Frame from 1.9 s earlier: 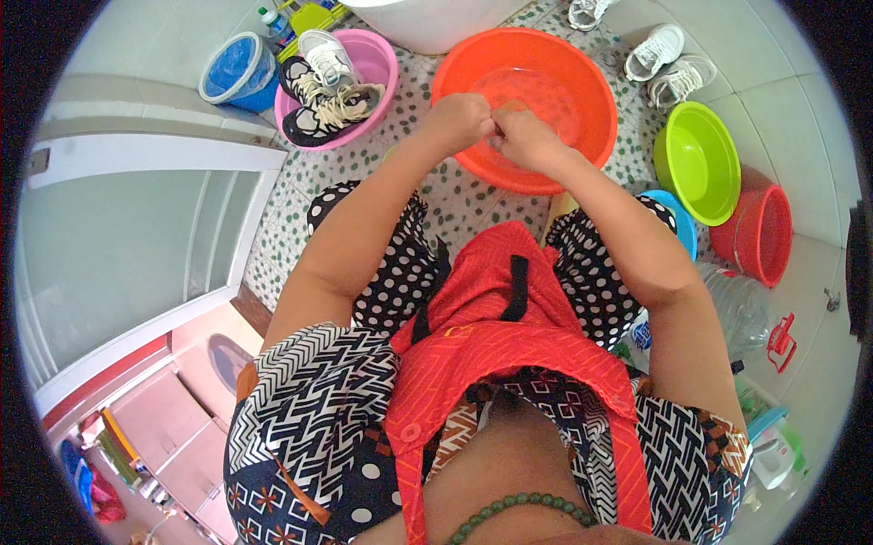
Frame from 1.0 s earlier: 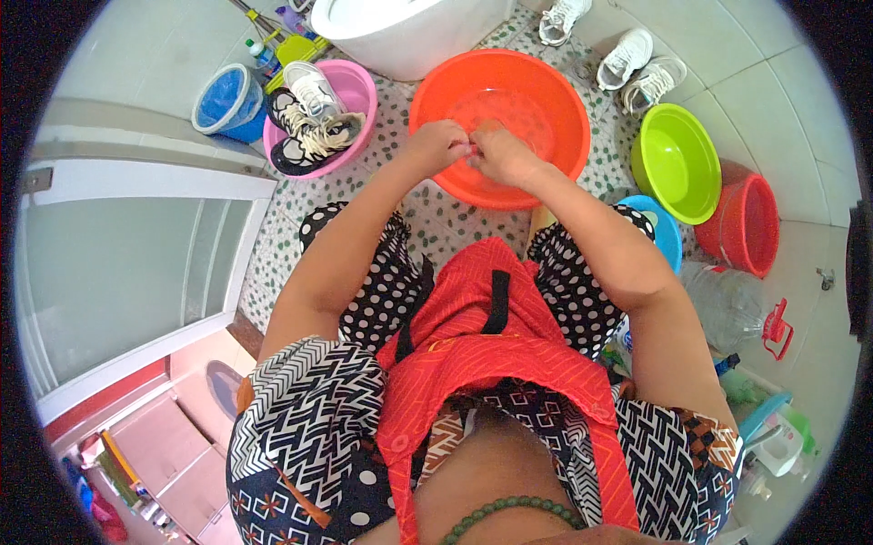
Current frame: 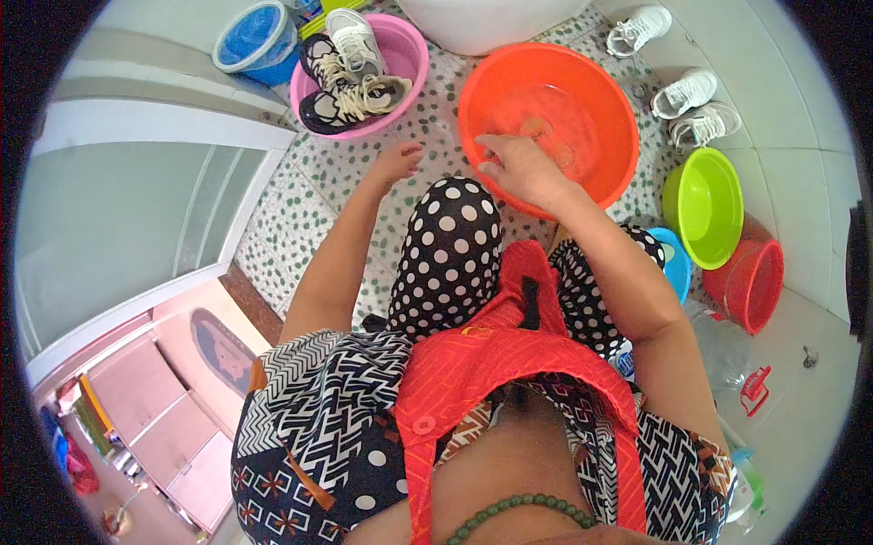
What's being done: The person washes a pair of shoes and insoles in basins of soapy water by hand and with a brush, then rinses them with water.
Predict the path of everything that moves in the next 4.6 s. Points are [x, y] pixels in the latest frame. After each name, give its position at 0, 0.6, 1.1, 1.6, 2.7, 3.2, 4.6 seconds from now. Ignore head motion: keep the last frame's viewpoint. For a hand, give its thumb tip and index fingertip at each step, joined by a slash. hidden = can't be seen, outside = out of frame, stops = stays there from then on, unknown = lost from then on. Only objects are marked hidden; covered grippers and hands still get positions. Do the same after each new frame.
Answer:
pink basin with sneakers: [360, 78] [360, 78] [365, 76] [361, 104] [279, 161] [259, 157] [463, 106]
orange basin: [548, 131] [548, 131] [548, 131] [548, 131] [542, 117] [415, 150] [358, 144]
left hand: [422, 155]/[422, 150] [373, 126]/[378, 131] [377, 124]/[374, 117] [356, 170]/[361, 164] [269, 247]/[276, 231] [230, 233]/[239, 212] [388, 150]/[394, 139]
right hand: [488, 163]/[487, 147] [501, 173]/[495, 152] [575, 182]/[574, 175] [483, 163]/[498, 149] [606, 149]/[606, 152] [487, 130]/[494, 132] [566, 80]/[558, 83]

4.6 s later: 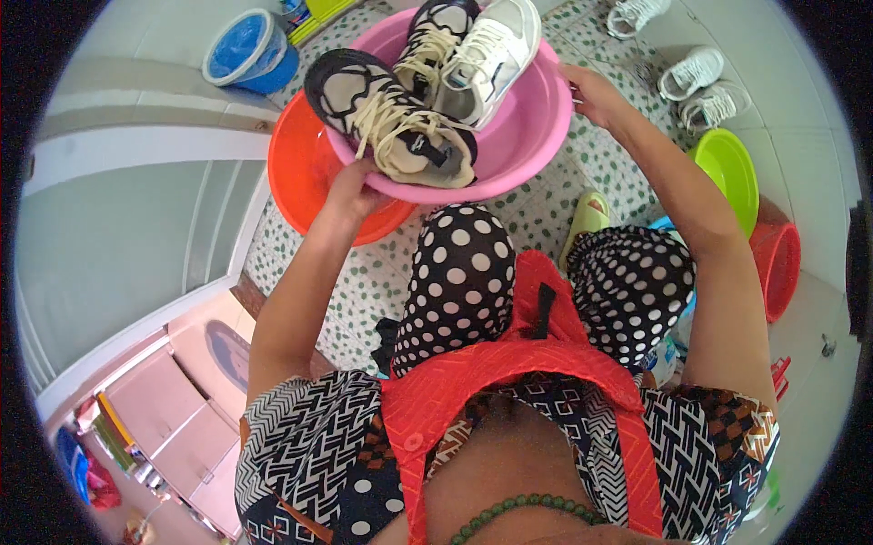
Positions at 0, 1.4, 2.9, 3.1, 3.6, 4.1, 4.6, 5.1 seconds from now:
pink basin with sneakers: [450, 106] [543, 146] stops
lime green basin: [727, 181] [717, 184] outside outside outside outside stops
left hand: [377, 159]/[383, 146] [513, 106]/[511, 96] outside outside outside [504, 17]/[503, 15] [457, 96]/[465, 109] [470, 131]/[472, 125]
right hand: [558, 67]/[550, 70] [688, 200]/[673, 192] [618, 23]/[608, 17] outside outside [600, 80]/[591, 81] [622, 200]/[636, 194] [659, 210]/[667, 211]

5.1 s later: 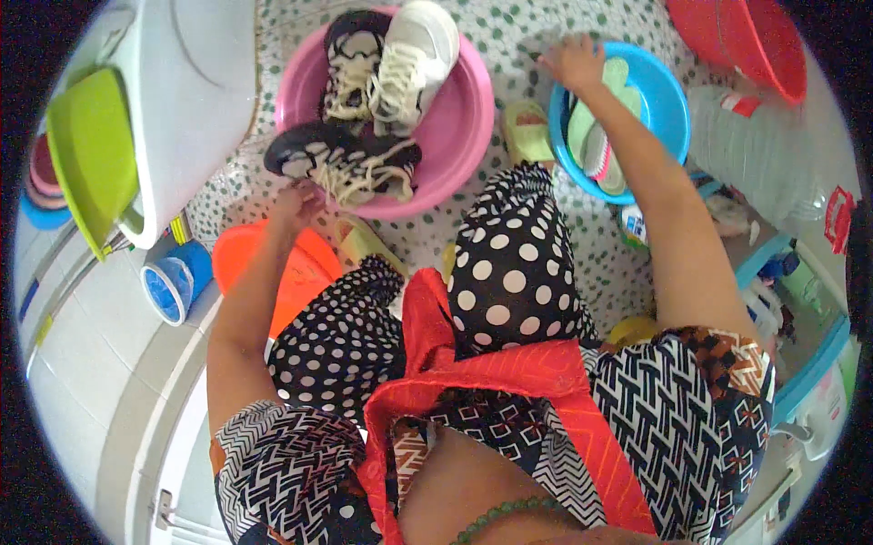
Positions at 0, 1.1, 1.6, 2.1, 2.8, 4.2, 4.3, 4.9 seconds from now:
pink basin with sneakers: [385, 113] [509, 8] [512, 12] [514, 21] [514, 21] outside [503, 3] [592, 16]
blue basin with insoles and brush: [619, 123] [619, 123] [625, 138] [660, 140] [599, 43] [309, 18] stops
left hand: [312, 189]/[311, 180] [433, 68]/[413, 51] [444, 76]/[441, 73] [555, 153]/[541, 145] [489, 97]/[494, 68] [415, 28]/[412, 25] [405, 37]/[395, 24] [538, 78]/[529, 57]
right hand: [545, 57]/[557, 47] [671, 74]/[678, 68] [680, 121]/[693, 99] [723, 136]/[724, 122] [730, 7]/outside [586, 61]/[577, 48] [599, 58]/[591, 42] unknown

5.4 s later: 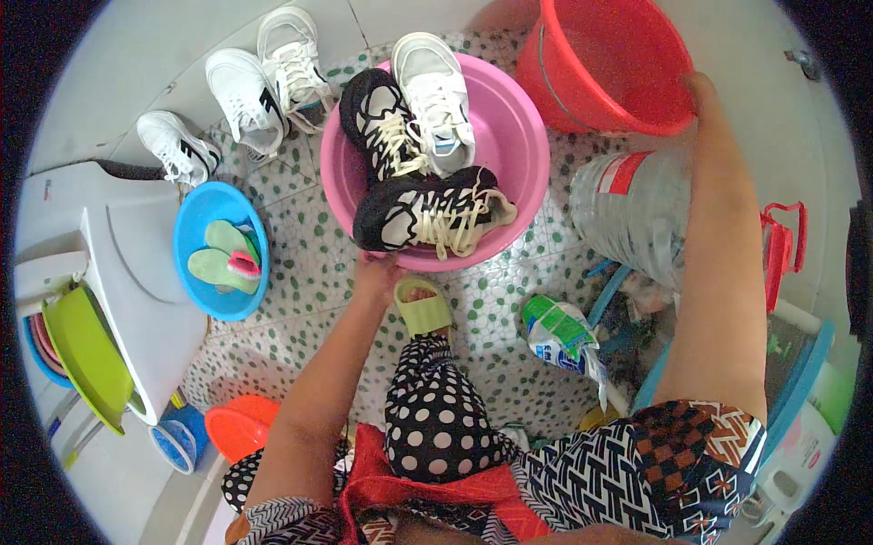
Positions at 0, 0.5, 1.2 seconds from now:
pink basin with sneakers: [435, 163] [433, 169] [415, 186]
red bucket: [606, 65] [606, 71] [554, 79]
left hand: [396, 253]/[385, 236] [390, 260]/[378, 242] [395, 284]/[384, 273]
right hand: [685, 72]/[673, 70] [676, 76]/[673, 78] [663, 51]/[677, 54]

